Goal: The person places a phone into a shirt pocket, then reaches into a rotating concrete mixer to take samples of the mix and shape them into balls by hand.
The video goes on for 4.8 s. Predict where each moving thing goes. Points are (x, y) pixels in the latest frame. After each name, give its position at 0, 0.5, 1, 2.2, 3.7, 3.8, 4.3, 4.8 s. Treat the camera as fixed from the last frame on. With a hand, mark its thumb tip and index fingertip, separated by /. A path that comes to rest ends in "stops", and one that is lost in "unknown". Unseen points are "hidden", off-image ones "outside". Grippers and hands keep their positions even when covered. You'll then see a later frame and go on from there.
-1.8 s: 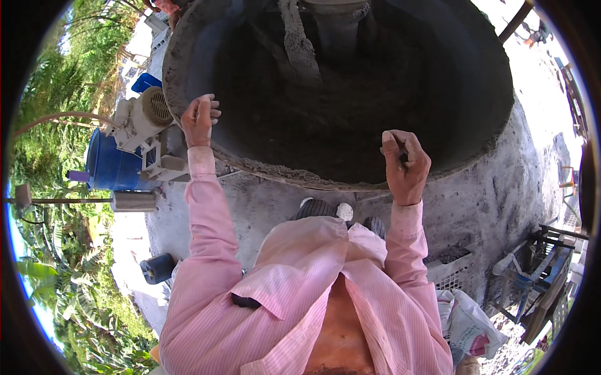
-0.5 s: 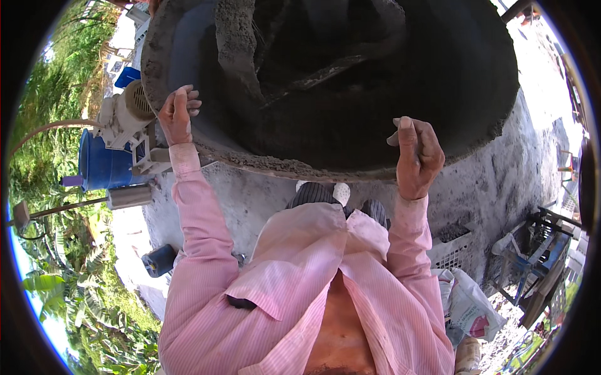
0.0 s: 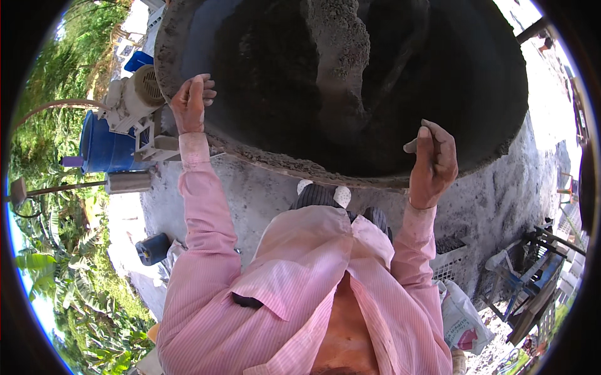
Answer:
right hand: (423, 132)/(424, 127) (422, 128)/(427, 123) (430, 129)/(433, 124) (454, 143)/(443, 134) (450, 135)/(439, 130) (450, 134)/(438, 129) (450, 138)/(436, 133) (447, 137)/(435, 134)

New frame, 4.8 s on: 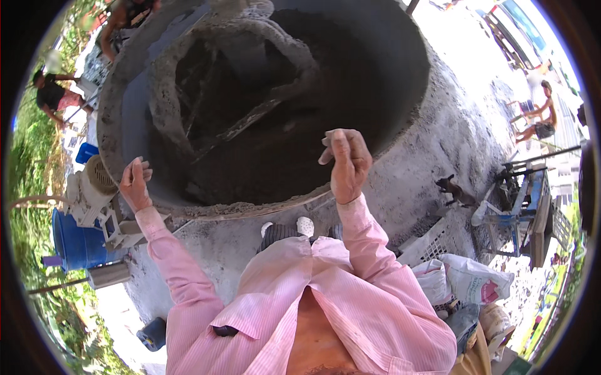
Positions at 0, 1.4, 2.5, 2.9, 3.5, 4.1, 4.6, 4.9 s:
left hand: (135, 161)/(138, 158) (128, 163)/(132, 159) (130, 162)/(134, 159) (134, 162)/(138, 159) (155, 162)/(157, 160) (290, 167)/(296, 161) (281, 170)/(283, 169) (275, 178)/(277, 176)
right hand: (338, 133)/(329, 136) (320, 132)/(317, 139) (319, 132)/(316, 139) (333, 132)/(325, 137) (350, 133)/(335, 137) (352, 145)/(339, 149) (350, 143)/(338, 149) (345, 141)/(332, 147)

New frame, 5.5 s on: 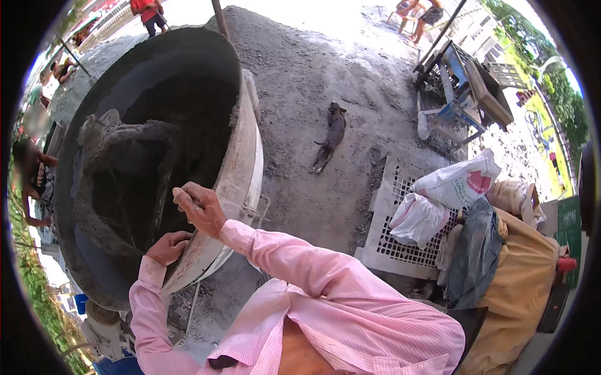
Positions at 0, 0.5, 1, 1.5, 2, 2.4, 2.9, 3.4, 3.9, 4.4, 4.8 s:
gray lump of concrete mix: hidden (264, 183) (290, 218) (334, 213) hidden hidden hidden hidden hidden hidden hidden
left hand: (188, 241)/(196, 236) (261, 183)/(267, 170) (290, 211)/(292, 202) (283, 197)/(282, 198) (312, 188)/(309, 189) (309, 174)/(304, 173) (297, 158)/(309, 156) (166, 251)/(169, 235) (121, 281)/(121, 275) (185, 194)/(181, 189) (227, 179)/(225, 177)
right hand: (181, 189)/(184, 198) (296, 208)/(299, 203) (284, 226)/(294, 210) (335, 204)/(332, 203) (486, 186)/(481, 186) (397, 189)/(392, 189) (314, 178)/(311, 172) (363, 268)/(367, 267) (282, 154)/(283, 149) (212, 172)/(210, 159) (213, 179)/(211, 166)

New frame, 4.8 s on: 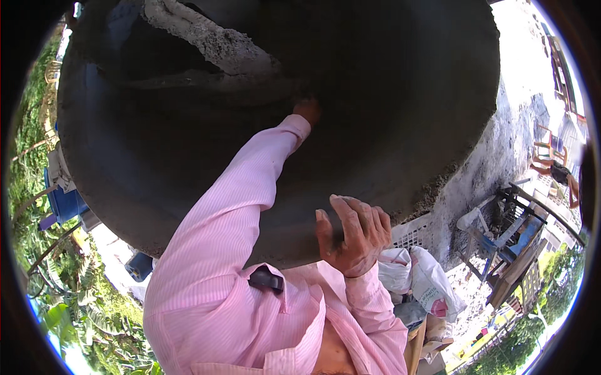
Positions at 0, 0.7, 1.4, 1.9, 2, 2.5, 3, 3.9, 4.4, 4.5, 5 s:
gray ball of concrete mix: hidden (276, 211) (101, 179) (111, 180) (111, 180) (105, 184) (105, 190) (111, 184) (95, 187) (94, 207) (177, 222)
small gray lump of concrete mix: hidden hidden (363, 196) (315, 110) (305, 98) hidden hidden hidden (180, 254) (193, 274) hidden
left hand: (313, 110)/(311, 103) (280, 224)/(288, 212) (108, 178)/(102, 162) (114, 180)/(108, 168) (113, 180)/(108, 168) (107, 181)/(101, 168) (107, 185)/(102, 173) (114, 182)/(109, 172) (93, 191)/(92, 176) (90, 211)/(87, 195) (175, 214)/(177, 219)
right hand: (326, 213)/(339, 197) (338, 198)/(346, 191) (348, 187)/(359, 179) (303, 116)/(313, 96) (293, 106)/(300, 89) (317, 103)/(322, 92) (272, 127)/(279, 122) (257, 96)/(263, 91) (169, 252)/(166, 241) (184, 273)/(181, 263) (302, 257)/(306, 250)

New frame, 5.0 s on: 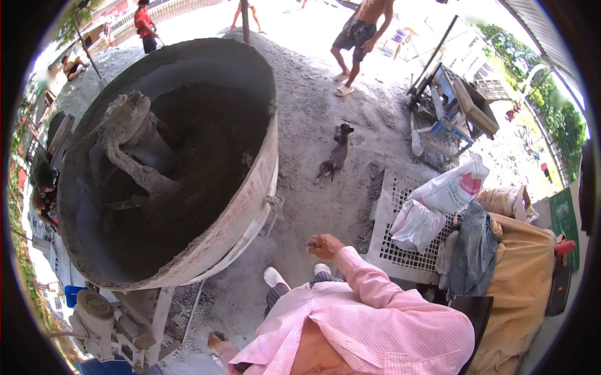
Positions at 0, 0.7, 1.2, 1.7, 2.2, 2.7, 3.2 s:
left hand: (212, 332)/(215, 334) (498, 214)/(501, 196) (237, 289)/(236, 284) (168, 347)/(160, 345) (121, 308)/(107, 302) (140, 280)/(116, 286) (139, 279)/(119, 286)
right hand: (309, 248)/(308, 245) (388, 254)/(384, 256) (364, 274)/(367, 270) (306, 144)/(306, 145) (235, 155)/(237, 145) (240, 157)/(240, 150) (243, 153)/(244, 153)

